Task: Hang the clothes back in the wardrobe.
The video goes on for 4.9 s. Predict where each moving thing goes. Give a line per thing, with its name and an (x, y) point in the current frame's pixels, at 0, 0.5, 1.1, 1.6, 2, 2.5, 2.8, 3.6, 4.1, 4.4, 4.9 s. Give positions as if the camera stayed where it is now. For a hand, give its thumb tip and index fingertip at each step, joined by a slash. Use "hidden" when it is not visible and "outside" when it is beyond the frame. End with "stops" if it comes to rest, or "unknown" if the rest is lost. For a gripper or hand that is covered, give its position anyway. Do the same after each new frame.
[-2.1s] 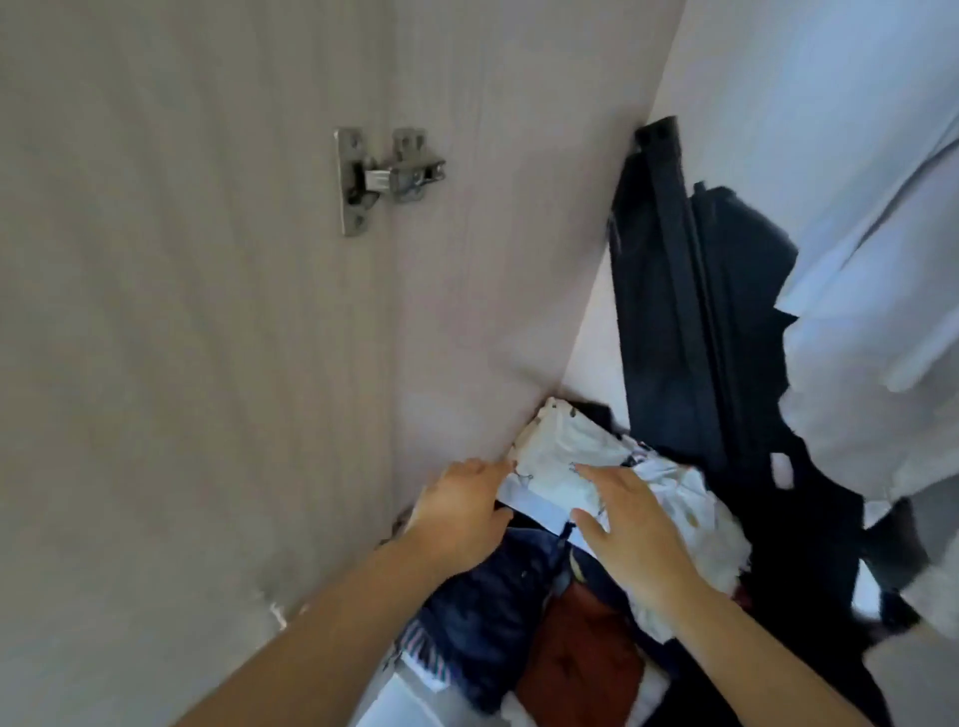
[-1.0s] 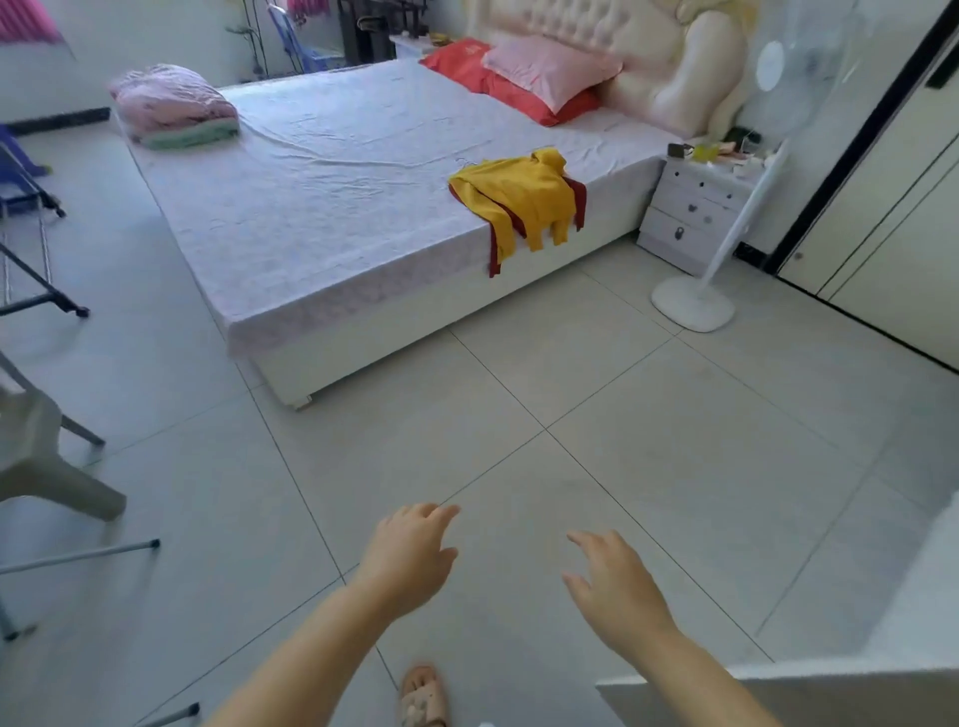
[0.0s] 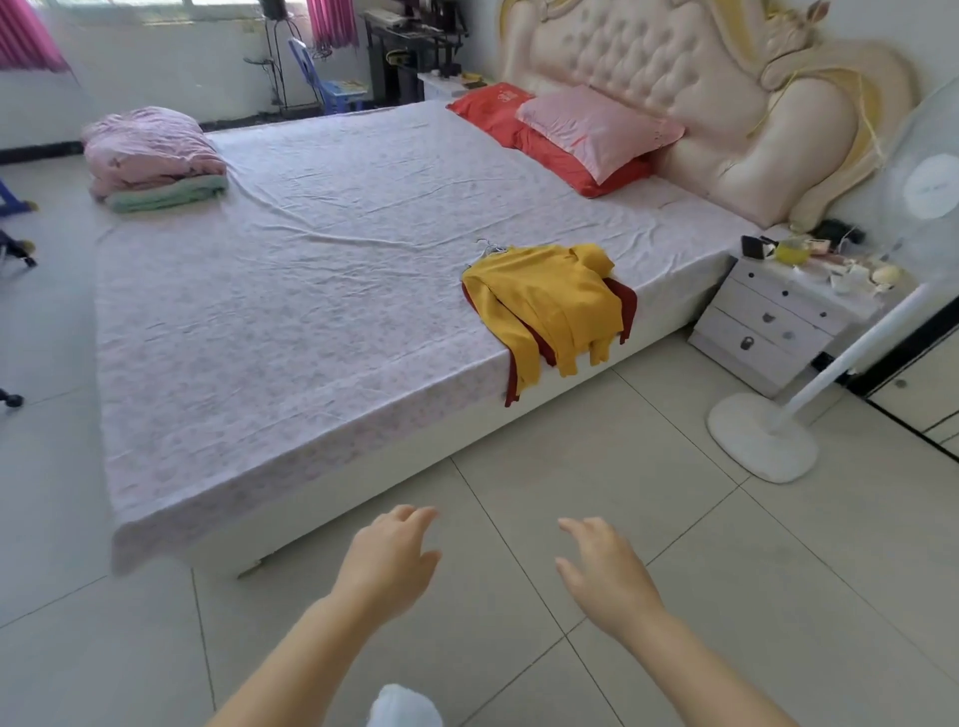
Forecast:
yellow ribbed sweater on hanger: (547, 295) (547, 295) (547, 295) (547, 295) (547, 295) (529, 322) (528, 316) (564, 256) (678, 273) (766, 380) outside
left hand: (438, 539)/(439, 495) (458, 329)/(461, 311) (514, 242)/(507, 234) (513, 219)/(505, 214) (495, 223)/(486, 220) (495, 248)/(486, 245) (501, 250)/(492, 247) (532, 198)/(535, 190) (674, 169)/(684, 148) (805, 221)/(814, 202) outside
right hand: (556, 548)/(557, 510) (549, 338)/(554, 322) (570, 248)/(568, 241) (552, 220)/(550, 218) (520, 222)/(516, 221) (503, 248)/(502, 250) (503, 242)/(502, 243) (576, 179)/(577, 163) (727, 186)/(743, 164) (858, 263)/(903, 236) outside

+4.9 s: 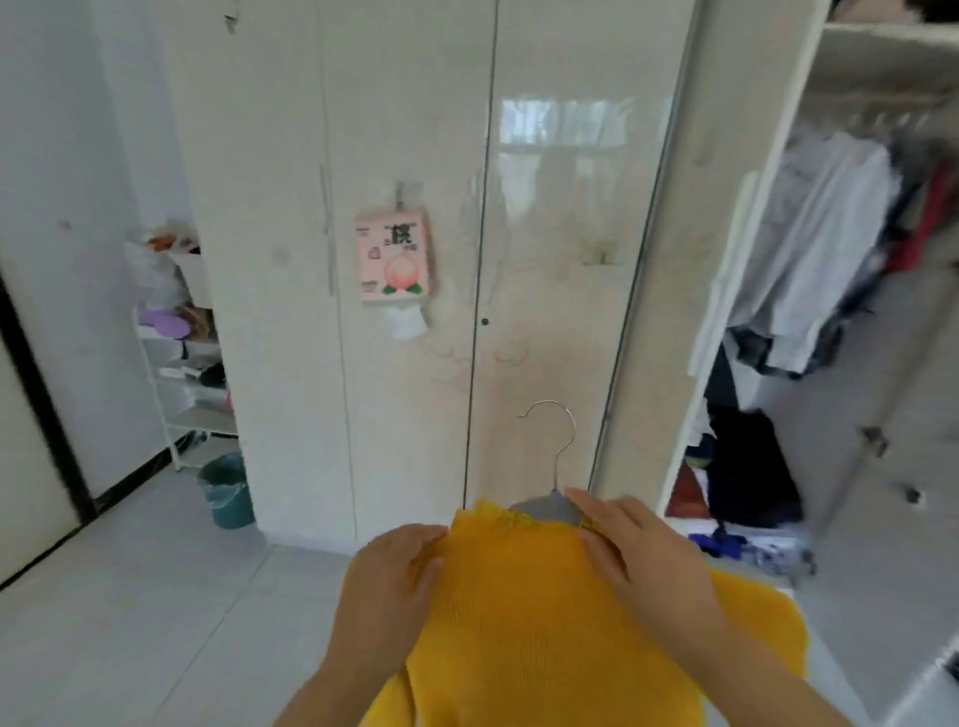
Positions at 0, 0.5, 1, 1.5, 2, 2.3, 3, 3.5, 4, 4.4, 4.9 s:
yellow ribbed sweater on hanger: (539, 645) (795, 576) (897, 467) (837, 370) (793, 285) (781, 229) (757, 198) (755, 205) (780, 211) (780, 211) hidden
left hand: (437, 545)/(449, 521) (734, 462)/(742, 422) (848, 389)/(847, 359) (808, 316)/(801, 300) (767, 242)/(763, 229) (739, 208)/(737, 193) (714, 190)/(714, 173) (715, 201)/(714, 185) (721, 274)/(716, 261) (716, 394)/(705, 384) (741, 531)/(715, 525)
right hand: (576, 528)/(562, 482) (888, 466)/(879, 429) outside (886, 303)/(880, 286) (820, 226)/(813, 213) (804, 168)/(796, 158) (786, 135)/(778, 124) (770, 155)/(774, 135) (750, 279)/(750, 266) (737, 391)/(730, 379) (748, 513)/(721, 501)

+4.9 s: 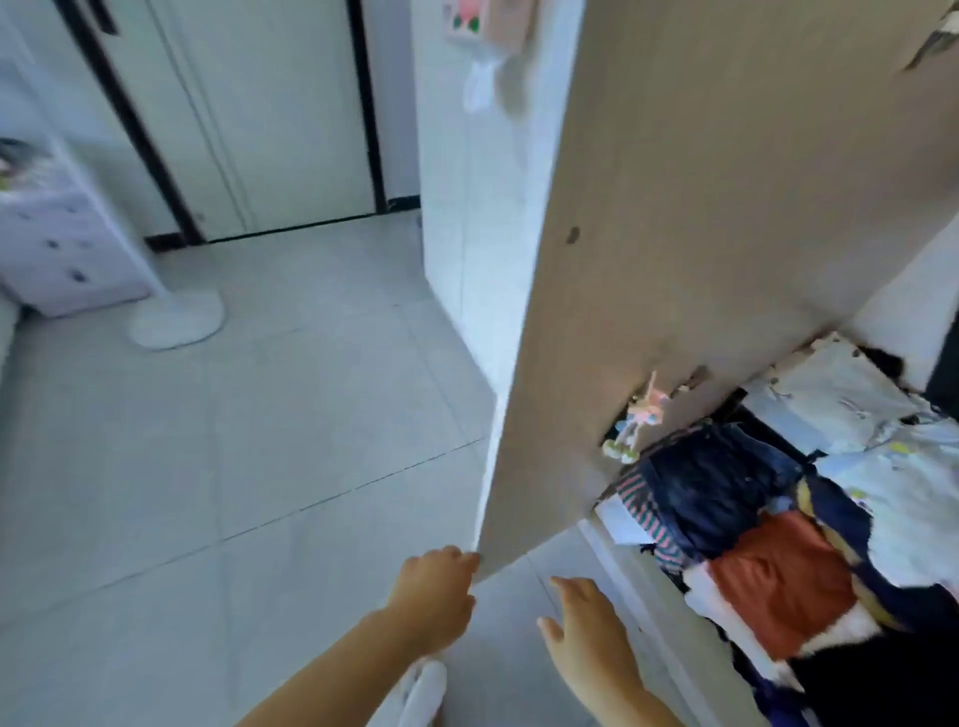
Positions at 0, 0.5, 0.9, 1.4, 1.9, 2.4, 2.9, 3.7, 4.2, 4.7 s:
left hand: (469, 585)/(478, 549) outside outside outside outside outside outside outside outside outside
right hand: (535, 600)/(545, 553) (136, 613)/(134, 569) outside outside outside outside outside outside outside outside

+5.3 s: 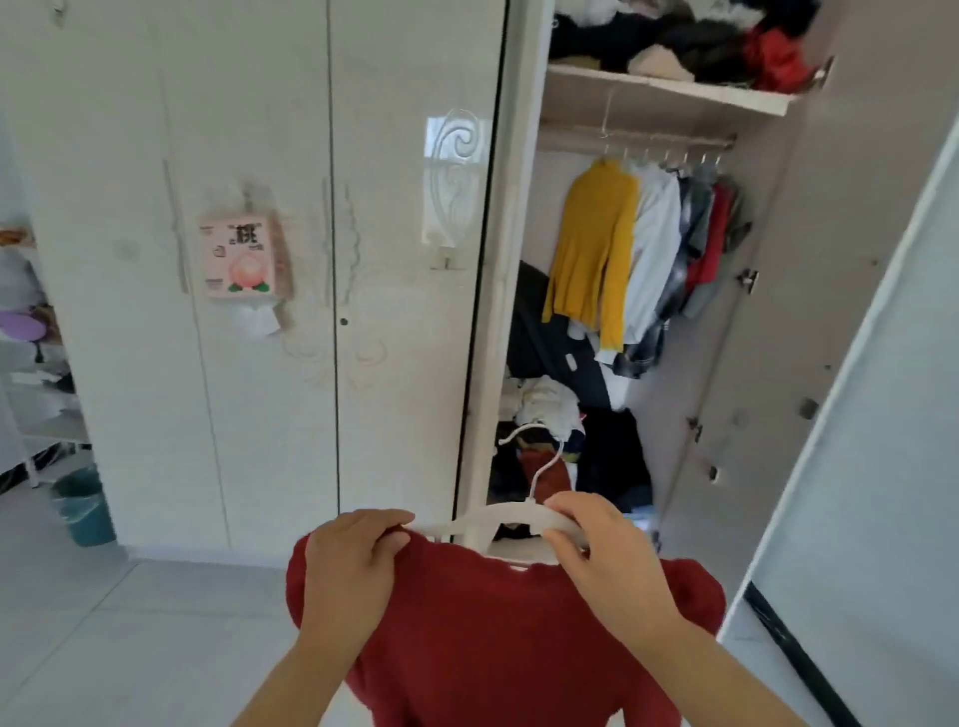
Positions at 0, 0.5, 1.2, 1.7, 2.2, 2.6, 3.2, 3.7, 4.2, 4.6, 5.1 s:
dark red sweater on hanger: (494, 652) (644, 498) (636, 374) (604, 308) (587, 238) (580, 219) (574, 223) (586, 236) (586, 236) (586, 236) hidden
left hand: (395, 536)/(410, 520) (591, 401)/(599, 394) (599, 315)/(604, 307) (573, 263)/(572, 250) (551, 223)/(552, 209) (549, 213)/(551, 197) (549, 223)/(550, 209) (555, 260)/(553, 249) (548, 355)/(541, 346) (549, 462)/(533, 455) (504, 639)/(469, 648)
right hand: (544, 533)/(539, 510) (694, 412)/(693, 389) (661, 308)/(661, 297) (619, 244)/(616, 234) (609, 175)/(601, 171) (602, 157)/(593, 155) (592, 167)/(592, 153) (587, 239)/(587, 223) (567, 359)/(562, 347) (569, 453)/(558, 445) (506, 586)/(479, 584)

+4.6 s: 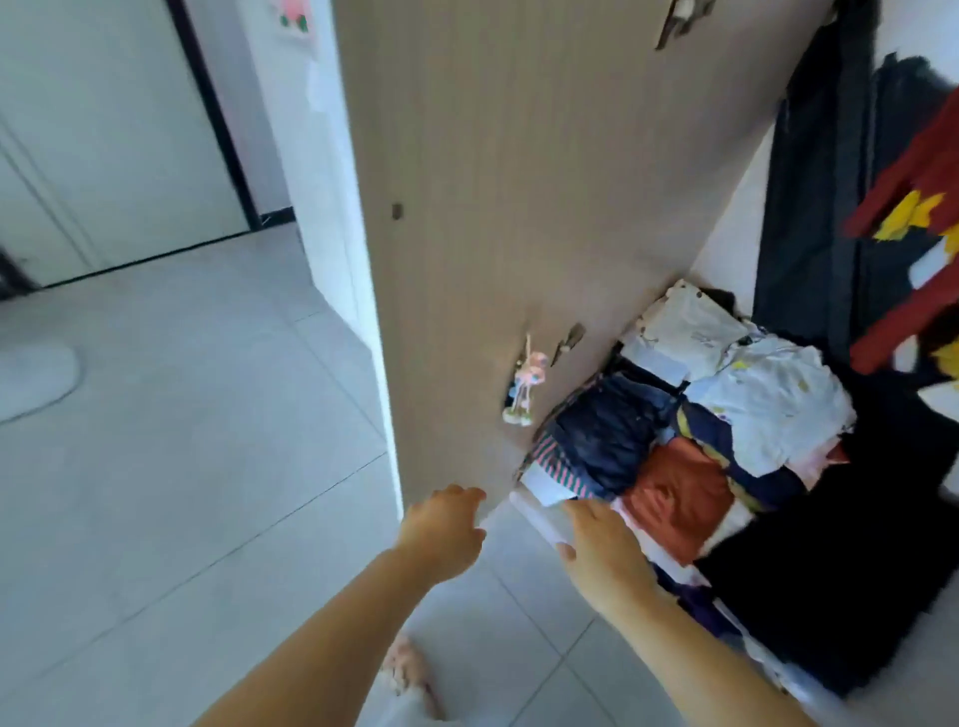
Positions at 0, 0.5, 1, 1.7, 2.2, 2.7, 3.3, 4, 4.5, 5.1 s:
left hand: (480, 522)/(483, 484) outside outside outside outside outside unknown
right hand: (554, 534)/(558, 502) (107, 660)/(111, 612) outside outside outside outside unknown

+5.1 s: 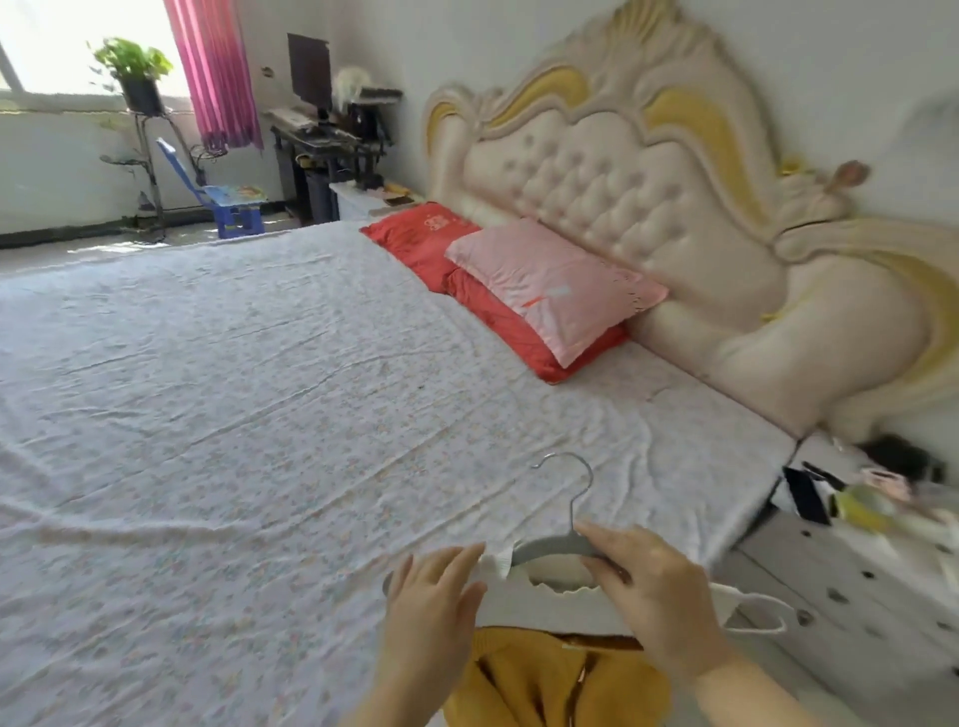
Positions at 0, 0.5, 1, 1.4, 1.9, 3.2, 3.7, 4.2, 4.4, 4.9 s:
yellow and white buttoned top on hanger: (554, 667) outside hidden hidden hidden hidden hidden hidden hidden hidden
left hand: (478, 569)/(481, 527) outside unknown

